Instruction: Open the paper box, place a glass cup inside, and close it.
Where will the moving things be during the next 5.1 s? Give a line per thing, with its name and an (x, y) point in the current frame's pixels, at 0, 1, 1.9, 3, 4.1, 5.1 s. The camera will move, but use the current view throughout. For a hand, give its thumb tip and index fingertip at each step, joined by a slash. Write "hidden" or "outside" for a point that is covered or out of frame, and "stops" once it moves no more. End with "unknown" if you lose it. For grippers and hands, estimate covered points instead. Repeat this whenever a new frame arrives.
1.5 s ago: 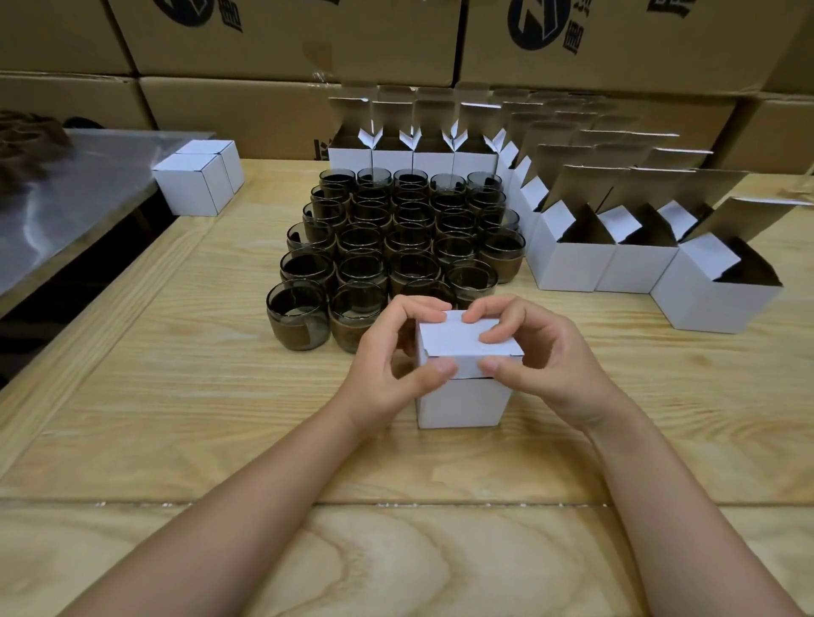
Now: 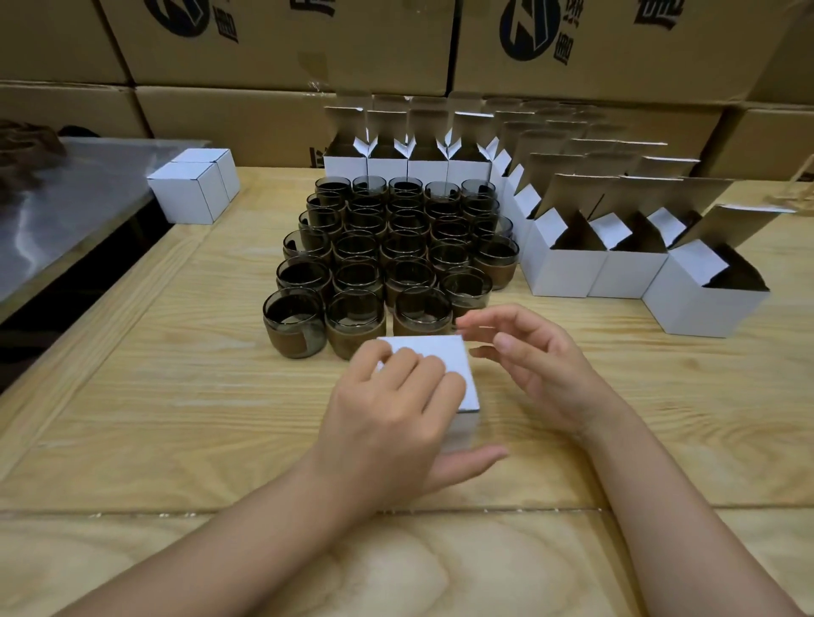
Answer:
white paper box: (435, 388) (147, 248) (176, 201) (171, 210) stops
white paper box: (706, 288) (706, 288) (706, 288) (698, 286) (663, 292) (520, 343)
left hand: (503, 428)/(429, 393) (145, 256)/(127, 250) (198, 206)/(178, 171) (480, 371)/(490, 369) (478, 371)/(490, 365) (520, 372)/(534, 309)
right hand: (487, 340)/(467, 321) (503, 324)/(488, 309) (494, 328)/(482, 312) (676, 290)/(750, 269) (650, 300)/(717, 300) (524, 376)/(535, 286)

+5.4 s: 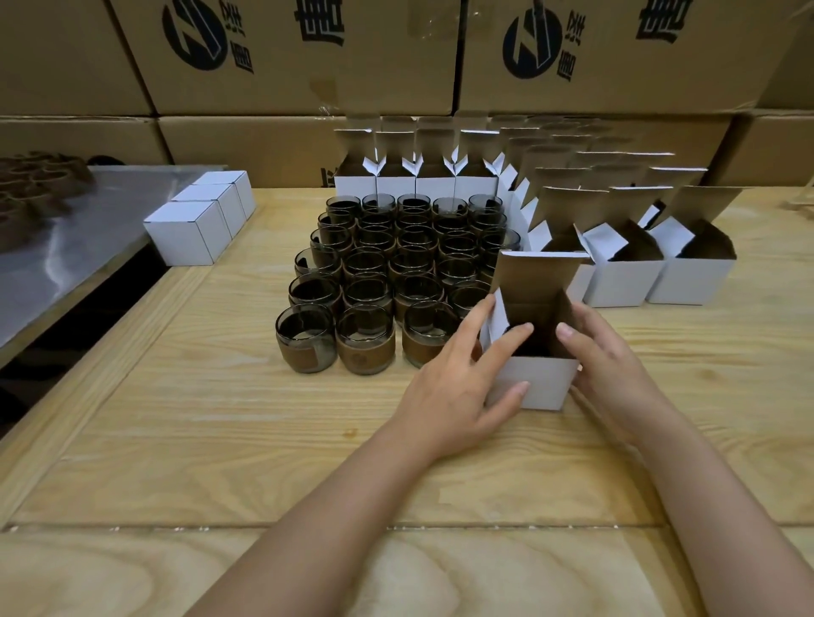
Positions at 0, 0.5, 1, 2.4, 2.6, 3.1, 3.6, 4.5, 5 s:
white paper box: (530, 355) (559, 355) (562, 357) (562, 358) (563, 358) (542, 342) (533, 344) (529, 338) (531, 334)
smoked glass cup with brown sleeve: (469, 300) (469, 300) (469, 300) (471, 305) (473, 294) (455, 255) (539, 294) (538, 289) (535, 296)
left hand: (525, 380)/(526, 318) (530, 364)/(509, 321) (541, 356)/(521, 337) (530, 357)/(534, 334) (535, 361)/(538, 337) (528, 348)/(515, 345) (529, 349)/(484, 284) (547, 344)/(481, 273) (517, 345)/(503, 320)
right hand: (549, 324)/(543, 295) (596, 344)/(608, 287) (605, 335)/(623, 269) (453, 313)/(463, 268) (457, 292)/(465, 245) (448, 244)/(434, 191) (587, 302)/(541, 237) (547, 267)/(548, 272) (537, 287)/(529, 288)

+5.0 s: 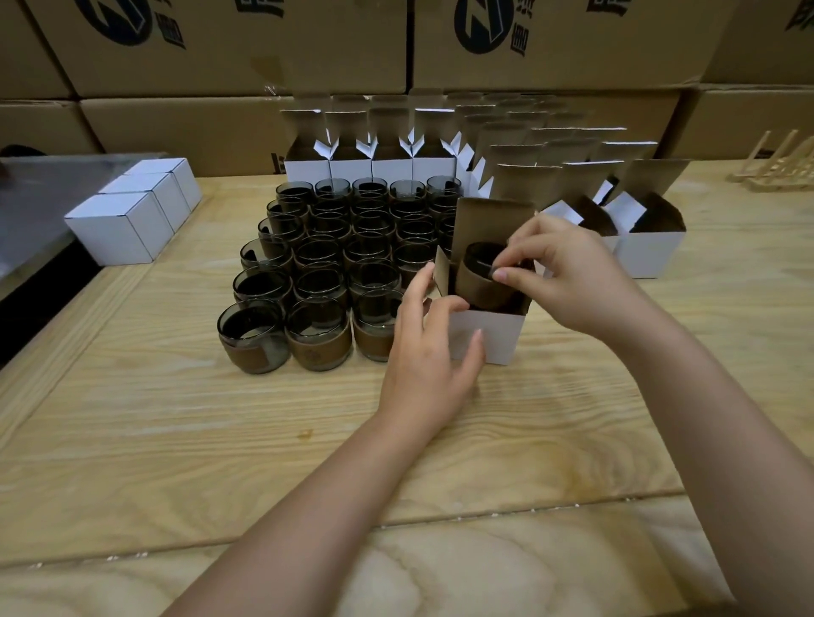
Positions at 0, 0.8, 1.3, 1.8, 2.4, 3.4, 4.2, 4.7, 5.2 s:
white paper box: (486, 318) (487, 321) (485, 317) (485, 315) (484, 316) (489, 338) (444, 386) (202, 399) (79, 300)
smoked glass cup with brown sleeve: (490, 279) (474, 290) (485, 296) hidden hidden hidden hidden hidden hidden
left hand: (475, 330)/(461, 305) (469, 331)/(466, 309) (472, 328)/(452, 273) (467, 331)/(459, 285) (469, 332)/(450, 275) (519, 350)/(472, 326) (501, 419)/(442, 379) (214, 429)/(180, 412) (84, 302)/(63, 298)
right hand: (492, 269)/(484, 270) (488, 295)/(485, 320) (529, 277)/(544, 241) (502, 286)/(515, 245) (490, 300)/(494, 281) (541, 314)/(511, 308) (463, 347)/(453, 346) (463, 339)/(443, 336) (463, 334)/(448, 344)

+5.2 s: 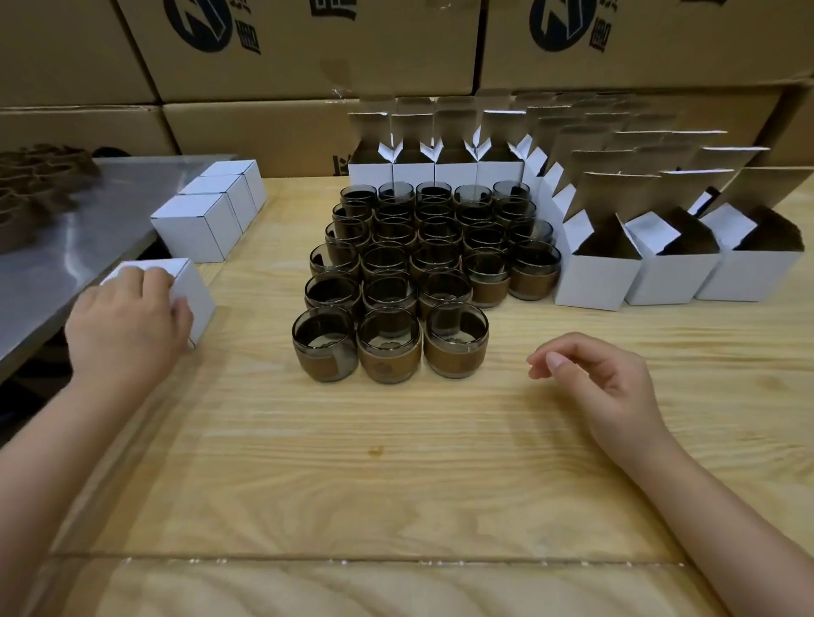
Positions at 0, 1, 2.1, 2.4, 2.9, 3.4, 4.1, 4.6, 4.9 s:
white paper box: (165, 299) (179, 261) stops
white paper box: (595, 266) (595, 266) (569, 340) (575, 343) (573, 344) (578, 340) (593, 349) (602, 369) (590, 362)
smoked glass cup with brown sleeve: (455, 341) (455, 341) (455, 341) (455, 341) (455, 341) (455, 341) (456, 344) (455, 330) (458, 297)
left hand: (170, 301)/(151, 296) (338, 266)/(367, 246) (514, 351)/(523, 316) (572, 371)/(580, 314) (569, 365)/(547, 303) (543, 366)/(524, 324) (546, 363)/(526, 350) (555, 359)/(535, 354) (555, 354)/(542, 338)
right hand: (548, 358)/(530, 367) (567, 331)/(555, 331) (594, 329)/(590, 334) (599, 300)/(632, 273) (657, 311)/(638, 276) (633, 318)/(599, 266) (440, 334)/(450, 295) (432, 317)/(441, 271) (436, 269)/(450, 235)

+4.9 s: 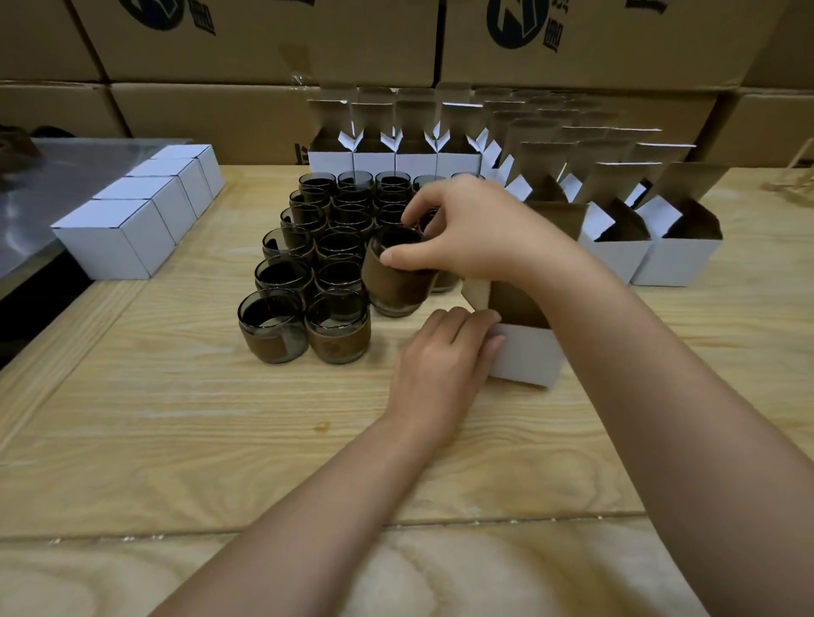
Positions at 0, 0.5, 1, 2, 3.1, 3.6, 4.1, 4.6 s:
white paper box: (524, 336) (507, 323) (505, 324) (497, 322) (499, 318) (500, 318) (480, 328) (296, 401)
smoked glass cup with brown sleeve: (398, 274) (507, 263) (492, 293) hidden hidden hidden hidden hidden
left hand: (494, 330)/(483, 317) (479, 327)/(475, 311) (477, 329)/(476, 314) (477, 312)/(470, 283) (480, 325)/(460, 289) (478, 323)/(480, 302) (510, 360)/(494, 334) (321, 423)/(290, 445)
right hand: (376, 246)/(394, 215) (482, 237)/(520, 225) (469, 304)/(512, 266) (511, 289)/(504, 267) (505, 294)/(497, 285) (521, 304)/(496, 302) (537, 300)/(504, 284) (537, 289)/(507, 278)

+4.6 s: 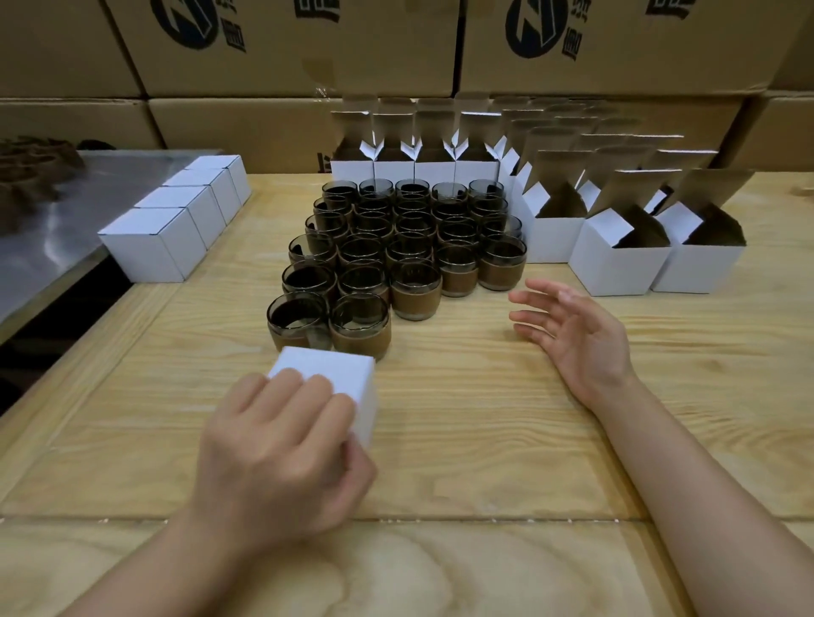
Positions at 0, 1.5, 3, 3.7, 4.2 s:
white paper box: (324, 397) (158, 238) (171, 228) stops
white paper box: (619, 253) (619, 253) (631, 268) (488, 314) (495, 326)
left hand: (346, 419)/(317, 438) (151, 285)/(145, 237) (492, 341)/(503, 340) (474, 305)/(453, 264) (483, 307)/(479, 267)
right hand: (555, 294)/(525, 284) (540, 302)/(513, 293) (598, 256)/(613, 269) (469, 316)/(484, 325) (552, 293)/(538, 298)

